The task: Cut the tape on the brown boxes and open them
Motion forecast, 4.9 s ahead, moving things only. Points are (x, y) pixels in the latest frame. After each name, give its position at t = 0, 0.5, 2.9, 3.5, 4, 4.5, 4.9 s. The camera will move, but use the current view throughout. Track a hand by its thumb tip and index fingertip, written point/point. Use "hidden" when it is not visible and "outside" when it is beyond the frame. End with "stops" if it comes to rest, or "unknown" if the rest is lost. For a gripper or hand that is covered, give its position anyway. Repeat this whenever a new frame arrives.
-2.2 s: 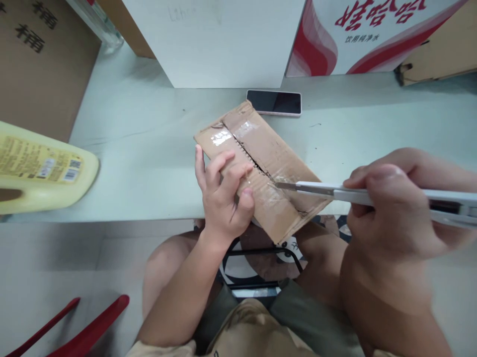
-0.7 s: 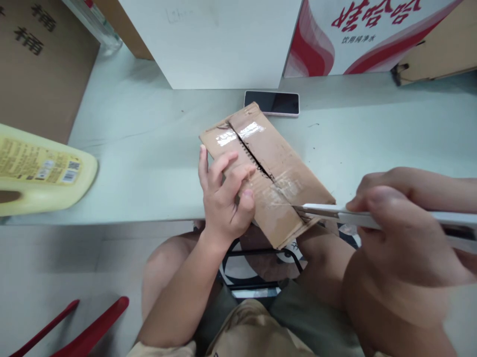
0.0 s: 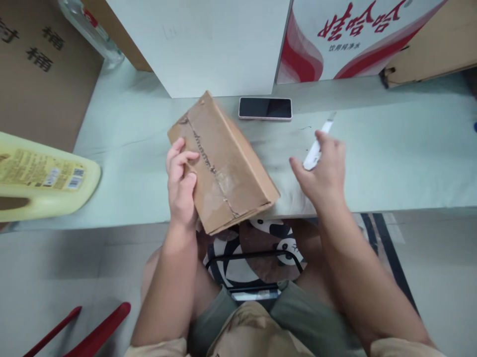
brown cardboard box: (222, 164) (220, 151) (221, 161) (228, 171) (234, 180) (241, 188) (234, 163)
left hand: (196, 173)/(197, 161) (174, 162)/(188, 165) unknown
right hand: (291, 157)/(311, 133) (275, 175)/(271, 166) (313, 151)/(307, 145) unknown

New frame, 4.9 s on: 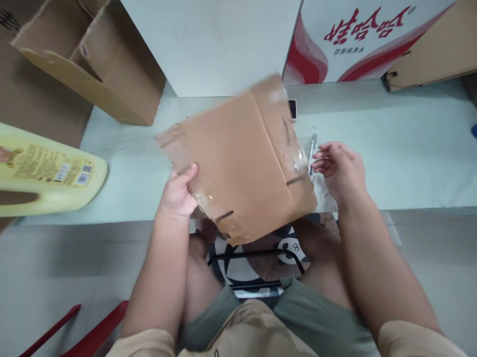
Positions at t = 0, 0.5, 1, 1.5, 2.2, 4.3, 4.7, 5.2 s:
brown cardboard box: (240, 162) (240, 127) outside (434, 55) stops
brown cardboard box: (101, 64) (101, 64) (101, 64) (101, 64) (101, 64) (218, 120) (230, 121) (233, 151)
left hand: (197, 162)/(194, 156) (184, 149)/(183, 146) (194, 150)/(196, 150) (186, 146)/(186, 148) (131, 160)/(129, 163) (187, 148)/(192, 153) (205, 149)/(231, 175) (184, 163)/(182, 139)
right hand: (324, 146)/(319, 153) (291, 174)/(291, 175) outside (434, 107)/(451, 97) (101, 109)/(85, 104) (276, 186)/(254, 163) (286, 199)/(271, 162) (258, 206)/(246, 190)

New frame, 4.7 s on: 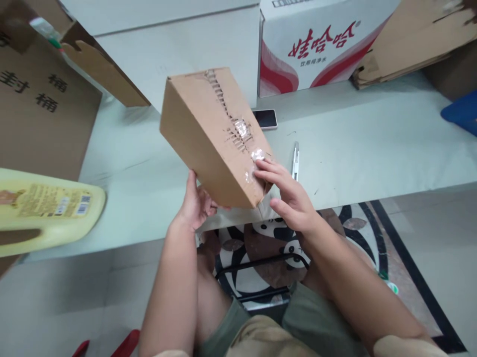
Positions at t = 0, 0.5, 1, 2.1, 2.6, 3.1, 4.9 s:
brown cardboard box: (216, 137) (221, 164) (229, 161) (235, 159) stops
white utility knife: (295, 162) (295, 162) (295, 162) (295, 164) (301, 156) (278, 201) (272, 211)
left hand: (192, 167)/(222, 187) (173, 183)/(170, 161) (198, 187)/(195, 165) (200, 187)/(196, 164) (204, 186)/(199, 163) stops
right hand: (267, 205)/(250, 173) (246, 214)/(231, 201) (232, 203)/(218, 185) (286, 180)/(292, 164) (291, 174)/(302, 169) (277, 220)/(270, 201) (263, 207)/(256, 206)

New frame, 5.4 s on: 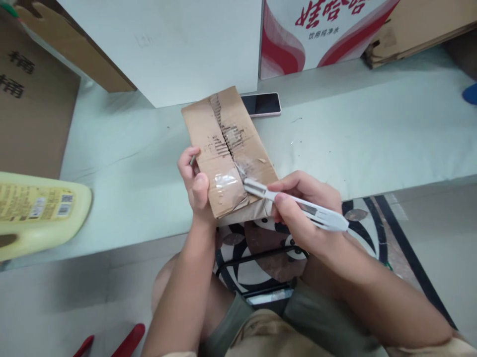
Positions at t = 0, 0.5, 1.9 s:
white utility knife: (297, 205) hidden (264, 173)
left hand: (202, 175)/(197, 152) (214, 207)/(190, 157) (227, 208)/(216, 168)

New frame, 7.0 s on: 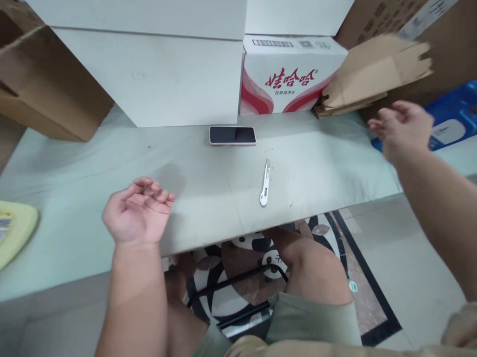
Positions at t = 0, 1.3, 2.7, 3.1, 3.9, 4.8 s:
brown cardboard box: (52, 87) outside (178, 207) (201, 167) (235, 176) (231, 185)
left hand: (137, 186)/(141, 184) outside (112, 185)/(116, 186) unknown
right hand: (376, 112)/(374, 113) outside/(2, 152) (248, 197)/(238, 203) (238, 231)/(231, 192) (251, 227)/(246, 194) (249, 224)/(237, 214)

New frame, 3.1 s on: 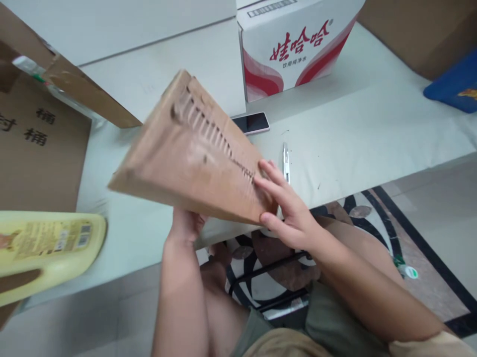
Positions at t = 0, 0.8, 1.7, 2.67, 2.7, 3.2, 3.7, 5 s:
brown cardboard box: (198, 154) (246, 162) (240, 171) (246, 170) (246, 170) (245, 173) (246, 173) (252, 175)
white utility knife: (286, 164) (286, 164) (286, 164) (278, 184) (277, 183) (284, 169) hidden hidden
right hand: (260, 218)/(247, 181) (272, 214)/(262, 180) (272, 211)/(257, 203) (280, 191)/(273, 174) (279, 191)/(273, 175) (286, 175)/(283, 162) unknown

